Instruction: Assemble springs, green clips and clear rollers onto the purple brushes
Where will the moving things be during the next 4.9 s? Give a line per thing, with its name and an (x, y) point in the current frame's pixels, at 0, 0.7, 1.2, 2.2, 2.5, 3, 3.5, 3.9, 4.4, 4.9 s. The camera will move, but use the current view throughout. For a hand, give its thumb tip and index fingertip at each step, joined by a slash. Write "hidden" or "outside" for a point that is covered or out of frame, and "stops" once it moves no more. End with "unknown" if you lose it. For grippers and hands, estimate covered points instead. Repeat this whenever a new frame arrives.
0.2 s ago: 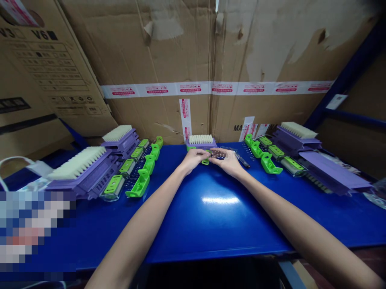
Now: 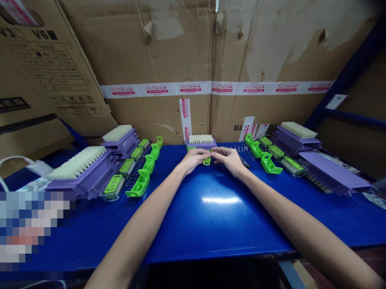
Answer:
metal coil spring: (226, 151) (228, 150) (227, 148) (224, 152) (223, 152) (224, 155) (225, 159) (225, 156) (222, 155) (222, 158)
right hand: (210, 154)/(211, 150) (213, 152)/(214, 148) (214, 151)/(215, 147) (212, 156)/(211, 155) (211, 157)/(211, 159) (211, 160)/(208, 156) stops

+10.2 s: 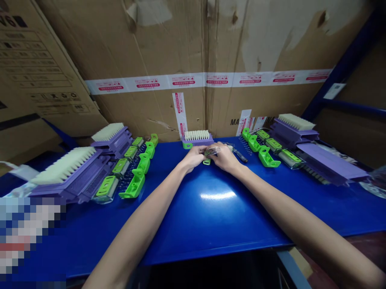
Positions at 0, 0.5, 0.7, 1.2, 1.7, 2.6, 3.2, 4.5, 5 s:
metal coil spring: (212, 151) (216, 154) (217, 156) (213, 153) (215, 152) (222, 152) (222, 150) stops

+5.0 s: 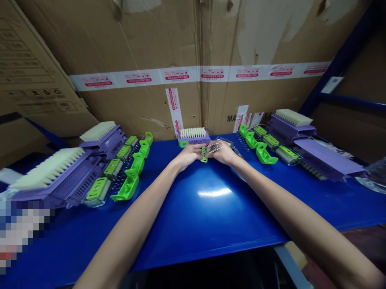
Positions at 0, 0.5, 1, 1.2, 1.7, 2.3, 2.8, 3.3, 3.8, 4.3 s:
green plastic clip: (204, 154) (203, 150) (203, 148) (202, 147) (200, 147) (202, 150) (216, 139) (230, 132) stops
metal coil spring: (215, 148) (213, 144) (218, 148) (218, 147) (217, 146) (207, 127) (208, 132) (209, 138) (210, 143) (214, 139)
purple brush with white bristles: (194, 136) (194, 136) (194, 136) (194, 136) (194, 136) (194, 136) (194, 136) (190, 140) (186, 146) (190, 141)
left hand: (205, 160)/(210, 144) (206, 155)/(205, 141) (207, 156)/(204, 142) (207, 155)/(202, 143) (207, 153)/(202, 143) (203, 146)/(200, 144) (203, 148)/(203, 147) (193, 145)/(183, 136) (196, 152)/(180, 136) (193, 149)/(185, 132)
right hand: (204, 155)/(208, 153) (205, 155)/(202, 147) (204, 151)/(204, 148) (204, 150)/(205, 147) (202, 149)/(205, 144) (202, 147)/(204, 140) (210, 140)/(213, 130) (225, 132)/(229, 125) (229, 131)/(229, 126) (226, 132)/(228, 120)

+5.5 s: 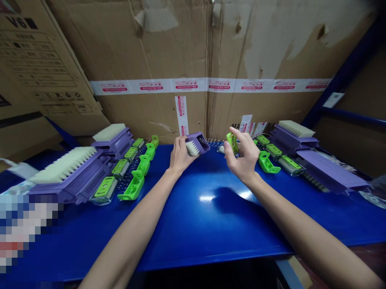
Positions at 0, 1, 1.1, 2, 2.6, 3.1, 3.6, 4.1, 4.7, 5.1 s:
green plastic clip: (232, 143) (206, 140) (205, 140) (202, 145) (208, 150) (207, 148) hidden hidden hidden hidden
white roller in green holder: (222, 149) (222, 149) (222, 149) (230, 151) (226, 150) (216, 147) (213, 148) stops
left hand: (198, 152)/(188, 138) (205, 152)/(193, 139) (202, 152)/(191, 138) (192, 154)/(190, 137) (194, 156)/(196, 141) (196, 156)/(195, 138) (199, 156)/(199, 139) stops
right hand: (227, 143)/(229, 127) (213, 148)/(209, 138) (222, 143)/(219, 134) (227, 143)/(225, 144) (223, 148)/(225, 146) (215, 141)/(219, 132) (213, 145)/(216, 138) (213, 147)/(213, 135) (212, 148)/(214, 132) (215, 141)/(207, 143)

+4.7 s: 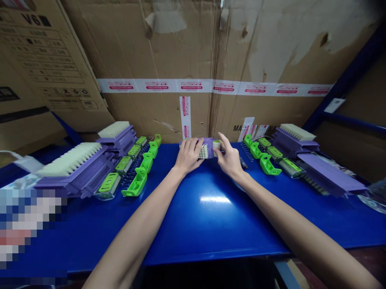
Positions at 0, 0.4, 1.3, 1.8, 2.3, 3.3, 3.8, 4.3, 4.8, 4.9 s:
purple brush with white bristles: (202, 149) (201, 147) (201, 147) (197, 145) (192, 143) (200, 151) (200, 152) (201, 154) (202, 143) (202, 145)
white roller in green holder: (217, 147) (215, 149) (215, 150) (212, 143) (204, 139) (215, 152) (214, 153) (215, 155) (209, 133) (203, 130)
clear plastic roller cover: hidden hidden hidden hidden (226, 152) (220, 151) (216, 152) (216, 154) (210, 132) (203, 127)
left hand: (203, 156)/(203, 139) (198, 154)/(203, 140) (200, 153)/(204, 140) (199, 152)/(200, 137) (193, 150)/(190, 134) (200, 157)/(204, 143) (200, 159)/(204, 144) (202, 162)/(206, 146) (212, 149)/(193, 128) (208, 147)/(193, 128)
right hand: (215, 148)/(217, 133) (218, 141)/(210, 144) (217, 142)/(211, 146) (211, 145)/(217, 136) (223, 154)/(232, 143) (216, 147)/(225, 132) (214, 149)/(219, 136) (214, 148)/(214, 139) (215, 143)/(216, 130) (213, 147)/(215, 133)

